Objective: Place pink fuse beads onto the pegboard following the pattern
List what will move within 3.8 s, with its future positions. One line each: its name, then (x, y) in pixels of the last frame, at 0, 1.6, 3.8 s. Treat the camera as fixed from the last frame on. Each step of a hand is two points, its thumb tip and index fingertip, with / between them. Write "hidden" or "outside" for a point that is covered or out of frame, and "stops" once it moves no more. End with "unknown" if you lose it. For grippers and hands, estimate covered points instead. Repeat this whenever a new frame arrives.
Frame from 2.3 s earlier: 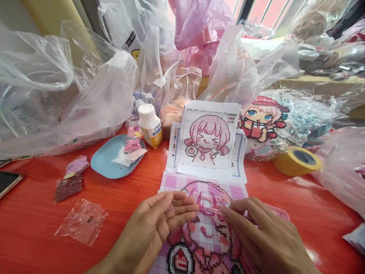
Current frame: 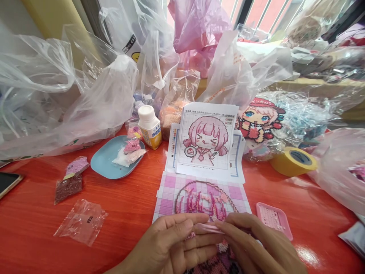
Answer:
pink tweezers: (216, 228) (220, 214) hidden
handful of pink fuse beads: (190, 235) (172, 211) (182, 223)
left hand: (196, 219)/(210, 217) (175, 195)/(190, 198) (179, 198)/(203, 207)
right hand: (240, 242)/(220, 225) (233, 222)/(220, 212) unknown

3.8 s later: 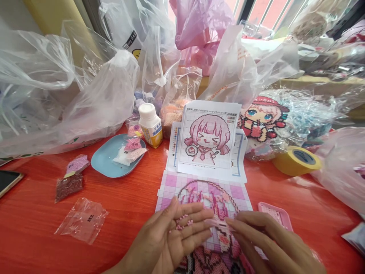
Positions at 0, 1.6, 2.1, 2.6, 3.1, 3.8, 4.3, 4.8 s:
pink tweezers: hidden (223, 213) (216, 229) hidden hidden (224, 213) (222, 213) (227, 216)
handful of pink fuse beads: (184, 222) (174, 211) (187, 228) (188, 231) (186, 227) (171, 209) (173, 209) (176, 215)
left hand: (180, 197)/(204, 206) (172, 190)/(194, 193) (189, 208)/(208, 213) (190, 209)/(208, 214) (187, 205)/(206, 210) (172, 190)/(191, 190) (172, 192)/(191, 191) (176, 195)/(196, 199)

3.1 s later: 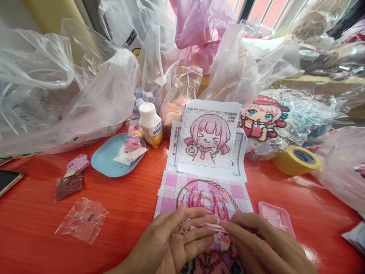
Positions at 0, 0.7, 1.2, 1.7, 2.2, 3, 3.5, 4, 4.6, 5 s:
pink tweezers: hidden (224, 212) (223, 212) (228, 216) (215, 232) (218, 229) (220, 228) (225, 212) stops
handful of pink fuse beads: (186, 227) (172, 209) (173, 208) (177, 214) (188, 231) (188, 230) (185, 227) (170, 206) (172, 207) (173, 209)
left hand: (188, 204)/(206, 209) (172, 189)/(192, 190) (172, 191)/(191, 191) (176, 195)/(197, 198) (187, 204)/(210, 214) (185, 203)/(209, 212) (181, 201)/(204, 207) (169, 187)/(187, 187) (169, 188)/(189, 189) (169, 189)/(191, 189)

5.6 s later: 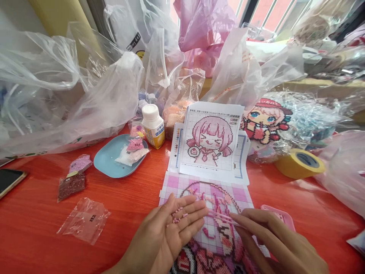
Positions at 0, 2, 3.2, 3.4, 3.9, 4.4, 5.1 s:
pink tweezers: (230, 220) hidden (226, 216) (226, 216) (222, 234) (216, 236) (218, 233)
handful of pink fuse beads: (179, 215) (187, 224) (175, 211) (176, 211) (189, 230) stops
left hand: (174, 194)/(197, 197) (182, 198)/(205, 206) (172, 190)/(194, 190) (172, 191)/(195, 193) (186, 205)/(209, 211) stops

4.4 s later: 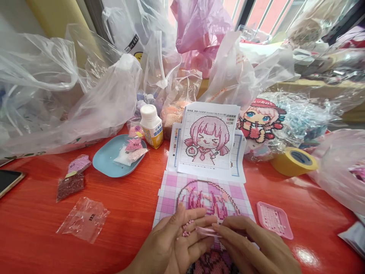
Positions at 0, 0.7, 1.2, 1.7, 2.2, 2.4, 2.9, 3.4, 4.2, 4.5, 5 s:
pink tweezers: (213, 232) (215, 229) (227, 214) (224, 213) (223, 214) (224, 214) (226, 217) (215, 229) (220, 223) (221, 222) (223, 222)
handful of pink fuse beads: (187, 229) (185, 227) (171, 207) (172, 209) (173, 210) (173, 210) (176, 214) (185, 227) (183, 224) stops
left hand: (184, 203)/(208, 210) (183, 203)/(206, 209) (168, 186)/(189, 188) (168, 188)/(189, 190) (169, 187)/(191, 189) (170, 188)/(192, 190) (172, 192)/(196, 195) (182, 202)/(205, 207) (181, 200)/(204, 205) (177, 199)/(203, 205) (178, 199)/(203, 205)
right hand: (235, 237)/(217, 229) (237, 238)/(218, 226) (243, 224)/(229, 214) (239, 220)/(227, 212) (239, 221)/(226, 213) (238, 221)/(226, 213) (241, 226)/(228, 215) (234, 234)/(217, 224) (237, 233)/(223, 221) (237, 231)/(224, 220) (241, 231)/(227, 220)

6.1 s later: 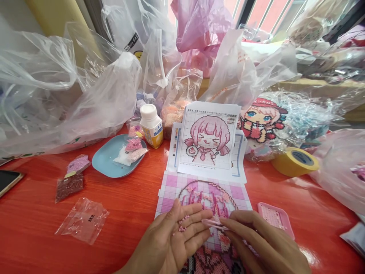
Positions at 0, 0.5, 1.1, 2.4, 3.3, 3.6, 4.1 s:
pink tweezers: (220, 225) (219, 225) (223, 222) (225, 215) (222, 226) (217, 232) (216, 233)
handful of pink fuse beads: (183, 225) (183, 224) (182, 223) (175, 214) (187, 230) (191, 238) (191, 238)
left hand: (181, 200)/(204, 205) (180, 200)/(203, 205) (177, 196)/(203, 203) (171, 193)/(194, 195) (184, 203)/(209, 212) (183, 201)/(215, 218) (182, 201)/(214, 218)
right hand: (237, 235)/(223, 223) (236, 235)/(221, 222) (241, 233)/(228, 222) (243, 221)/(228, 212) (243, 237)/(227, 225) (236, 241)/(218, 228) (235, 240)/(218, 230)

